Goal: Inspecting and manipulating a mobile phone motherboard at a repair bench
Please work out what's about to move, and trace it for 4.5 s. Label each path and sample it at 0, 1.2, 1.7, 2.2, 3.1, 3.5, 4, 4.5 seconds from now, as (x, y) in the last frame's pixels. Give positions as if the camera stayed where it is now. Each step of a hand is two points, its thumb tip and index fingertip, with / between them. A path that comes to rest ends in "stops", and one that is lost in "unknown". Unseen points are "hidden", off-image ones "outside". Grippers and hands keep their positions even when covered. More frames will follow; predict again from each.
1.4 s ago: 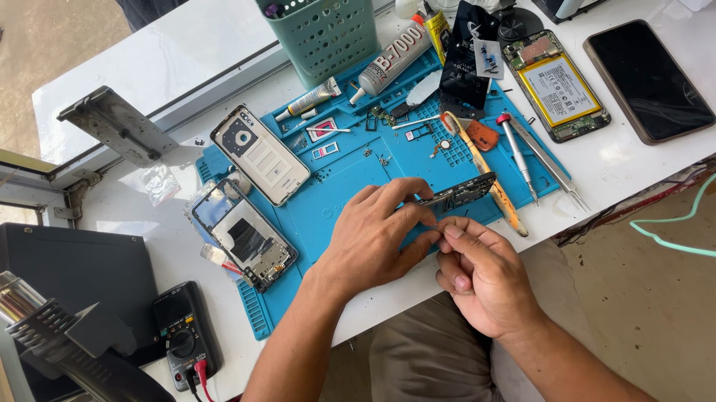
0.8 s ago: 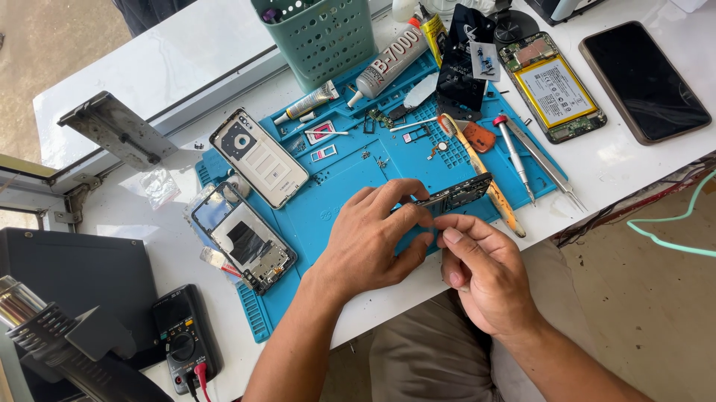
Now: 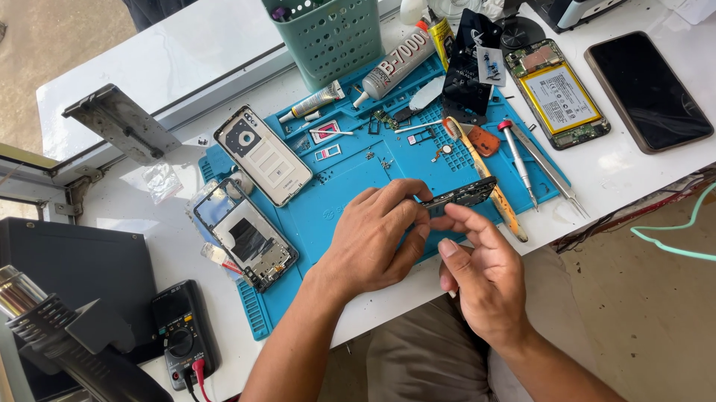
left hand: (422, 224)/(421, 227) (433, 228)/(433, 225) (433, 228)/(433, 218) (435, 229)/(435, 216) (436, 222)/(435, 212) (439, 219)/(437, 212) (432, 218)/(433, 212) (428, 219)/(431, 214)
right hand: (446, 245)/(443, 212) (602, 259)/(588, 282) (629, 309)/(623, 279) (653, 305)/(652, 292) outside outside outside outside

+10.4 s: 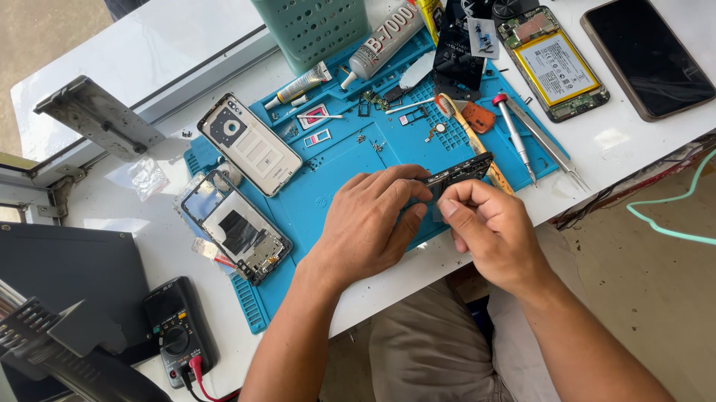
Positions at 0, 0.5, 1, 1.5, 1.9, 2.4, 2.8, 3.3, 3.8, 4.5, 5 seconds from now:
right hand: (447, 199)/(440, 215) (441, 205)/(434, 213) (439, 207)/(429, 205) (442, 206)/(434, 207) (444, 212)/(445, 215) (437, 210)/(435, 217) (435, 209)/(434, 218) (434, 211)/(430, 217) stops

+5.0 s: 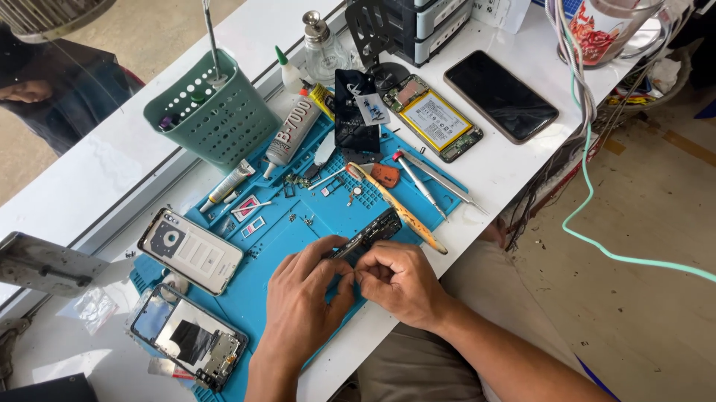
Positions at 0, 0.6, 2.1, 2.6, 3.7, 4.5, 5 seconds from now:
black phone chassis with exposed motherboard: (367, 237) (367, 236) (363, 237) (365, 233) (359, 240) (358, 241) (352, 243)
left hand: (351, 271)/(346, 271) (350, 271)/(346, 270) (341, 272)/(342, 269) (340, 272)/(341, 269) (331, 276)/(332, 278) stops
right hand: (355, 276)/(359, 280) (356, 273)/(358, 279) (349, 269)/(355, 279) (349, 268)/(353, 278) (355, 271)/(351, 275) (357, 271)/(354, 277) (355, 275)/(352, 266)

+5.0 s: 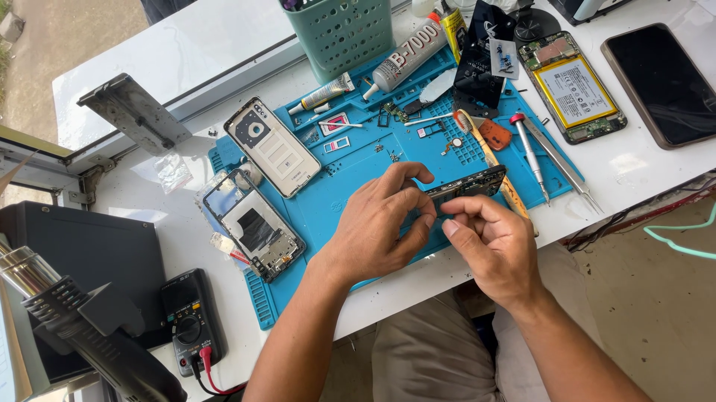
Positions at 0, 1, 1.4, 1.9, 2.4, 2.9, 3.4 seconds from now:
right hand: (447, 223)/(443, 214) (443, 219)/(439, 228) (440, 219)/(436, 226) (436, 216)/(428, 220) (440, 214)/(437, 223) (447, 220)/(439, 218) (451, 214)/(444, 216)

